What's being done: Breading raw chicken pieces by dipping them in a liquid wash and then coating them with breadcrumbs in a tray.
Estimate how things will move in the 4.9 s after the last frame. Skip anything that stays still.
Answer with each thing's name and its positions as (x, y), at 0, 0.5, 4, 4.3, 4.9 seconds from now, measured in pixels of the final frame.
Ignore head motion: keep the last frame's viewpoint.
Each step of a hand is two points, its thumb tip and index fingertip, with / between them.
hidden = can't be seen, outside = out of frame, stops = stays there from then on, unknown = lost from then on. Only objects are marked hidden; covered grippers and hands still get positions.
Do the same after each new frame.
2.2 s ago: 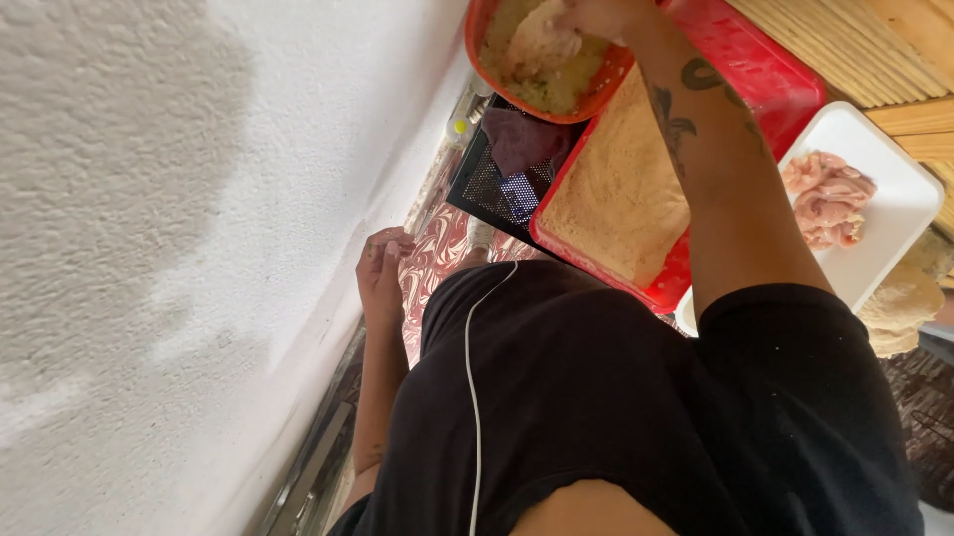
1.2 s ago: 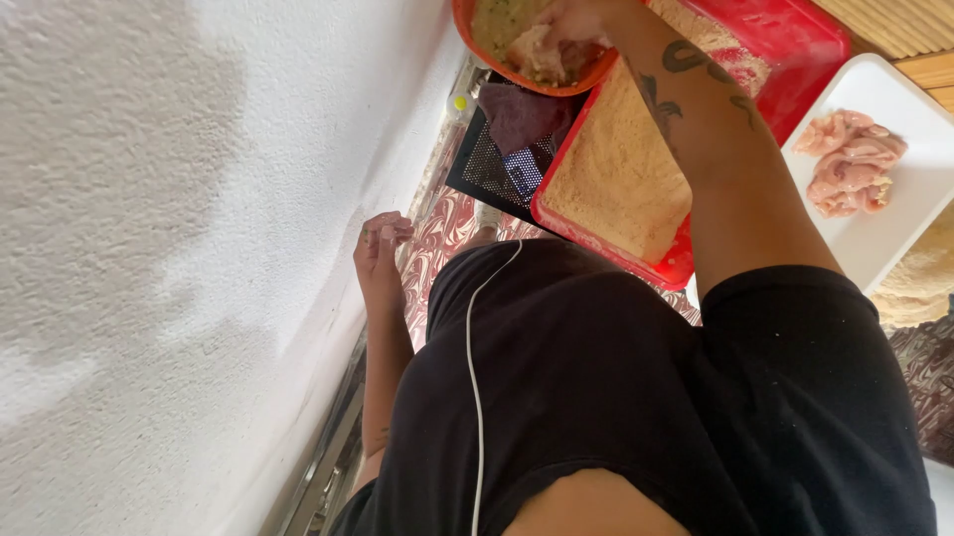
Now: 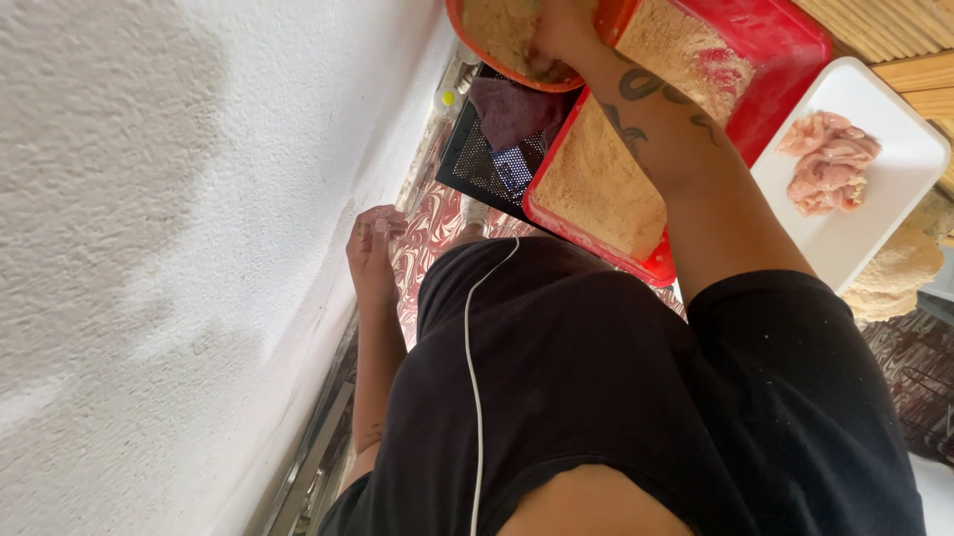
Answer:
chicken fillet: (522, 33) (543, 16) (625, 150) (625, 150) hidden
left hand: (382, 219)/(392, 213) (383, 222)/(393, 214) (515, 211)/(519, 203) (511, 203)/(516, 196) (499, 200)/(506, 197)
right hand: (541, 72)/(551, 46) (540, 35)/(550, 21) unknown

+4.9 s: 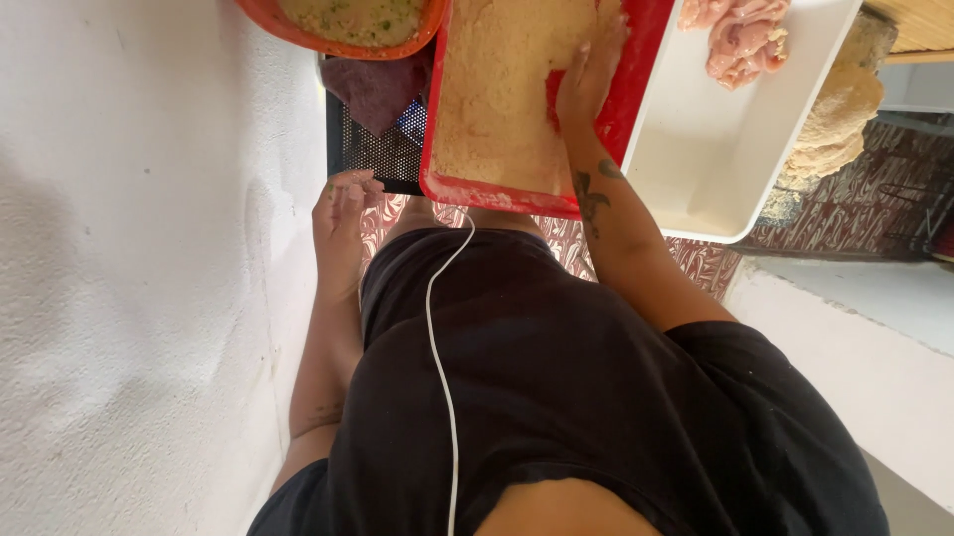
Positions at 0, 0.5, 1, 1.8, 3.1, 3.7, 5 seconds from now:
chicken fillet: hidden hidden hidden hidden hidden (494, 45) (505, 26)
left hand: (359, 186)/(373, 176) (355, 196)/(368, 185) (354, 203)/(369, 195) (342, 197)/(358, 188) (337, 196)/(353, 186) (330, 209)/(345, 199) (309, 202)/(326, 187)
right hand: (585, 45)/(614, 12) (538, 36)/outside (452, 100)/(481, 26) (467, 22)/outside (487, 77)/(492, 114) (486, 21)/(493, 56) (497, 41)/(500, 20)

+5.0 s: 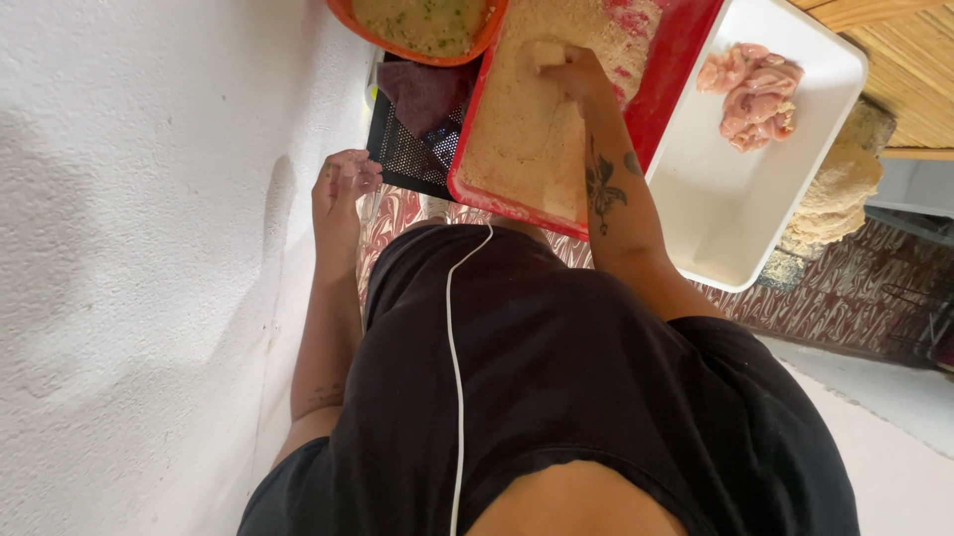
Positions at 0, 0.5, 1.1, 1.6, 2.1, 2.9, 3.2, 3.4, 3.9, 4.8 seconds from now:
chicken fillet: (544, 63) (547, 68) (542, 79) (543, 90) hidden hidden hidden hidden hidden hidden
left hand: (352, 162)/(367, 156) (349, 161)/(366, 157) (367, 158)/(384, 154) (367, 162)/(386, 158) (368, 163)/(385, 159) (361, 176)/(376, 171) (361, 178)/(376, 174) (358, 182)/(372, 178) (348, 192)/(364, 190) (349, 176)/(365, 175)
right hand: (536, 71)/(541, 55) (548, 75)/(545, 75) (556, 131)/(549, 112) (556, 166)/(550, 156) (514, 178)/(499, 190) (495, 129)/(496, 143) (521, 82)/(523, 53) (486, 108)/(497, 63) (519, 40)/outside (516, 69)/(566, 26)

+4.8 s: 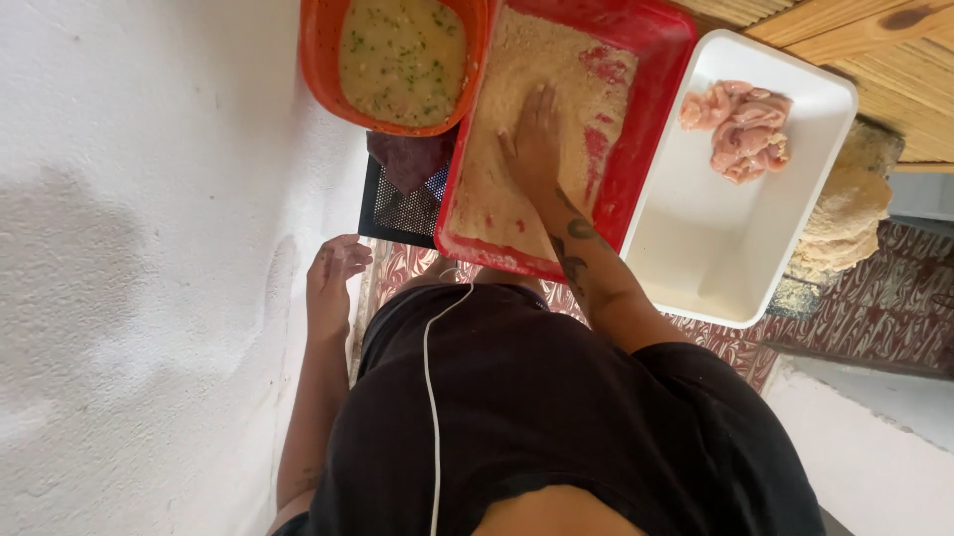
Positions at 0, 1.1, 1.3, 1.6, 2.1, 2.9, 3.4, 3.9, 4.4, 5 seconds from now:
chicken fillet: hidden hidden hidden hidden hidden hidden (516, 153) (520, 154) (560, 118) (528, 145)
left hand: (337, 241)/(354, 236) (338, 239)/(360, 235) (336, 242)/(359, 235) (334, 242)/(357, 234) (321, 240)/(343, 229) (298, 235)/(324, 223) (327, 226)/(351, 215) (325, 233)/(352, 219) (324, 228)/(351, 214) (331, 225)/(359, 210)
right hand: (496, 124)/(542, 79) (493, 127)/(523, 77) (500, 129)/(544, 73) (498, 129)/(540, 88) (495, 120)/(544, 73) (521, 121)/(545, 88) (518, 159)/(526, 156) (527, 144)/(534, 144) (572, 115)/(578, 95) (529, 144)/(546, 122)

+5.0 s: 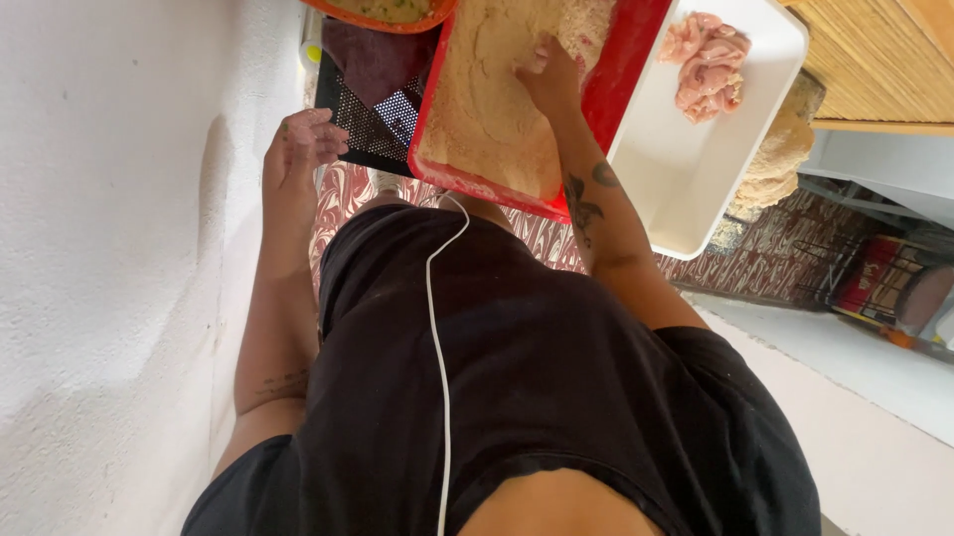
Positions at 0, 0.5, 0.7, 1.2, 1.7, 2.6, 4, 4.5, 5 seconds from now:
left hand: (303, 127)/(330, 116) (295, 147)/(322, 134) (299, 146)/(326, 134) (296, 148)/(324, 134) (288, 148)/(317, 136) (317, 139)/(342, 130) (506, 89)/(510, 88) (600, 232)/(582, 219) (578, 282)/(552, 261)
right hand: (510, 62)/(529, 38) (507, 69)/(504, 61) (506, 59)/(505, 57) (510, 45)/(523, 41) (524, 11)/outside (525, 100)/(522, 83) unknown

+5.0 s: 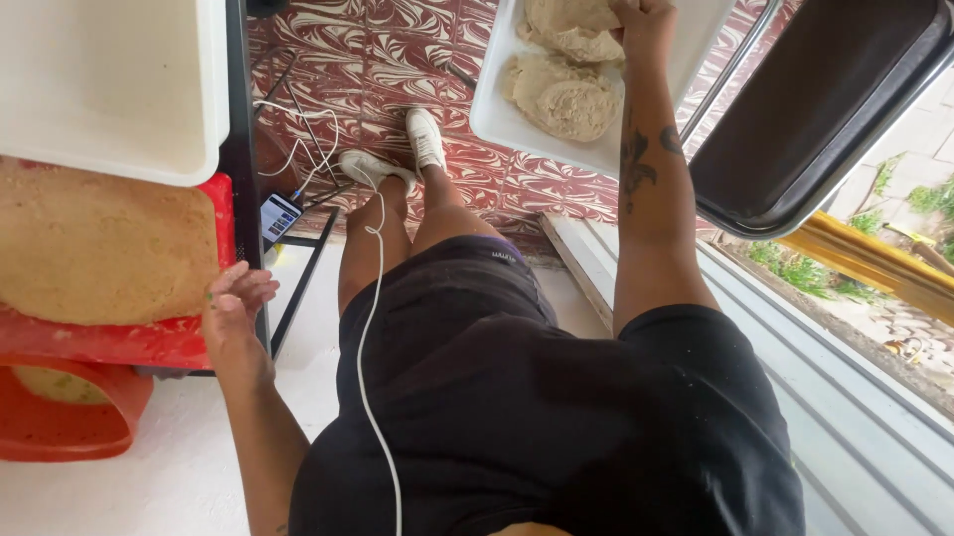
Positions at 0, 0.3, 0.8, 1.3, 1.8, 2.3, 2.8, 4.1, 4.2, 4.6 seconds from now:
left hand: (226, 296)/(246, 266) (263, 284)/(280, 263) (286, 267)/(282, 243) (148, 326)/(92, 299) (99, 456)/(63, 456) (86, 293)/(39, 318) (46, 484)/outside outside/(123, 519) outside/(112, 521) outside/(123, 508)

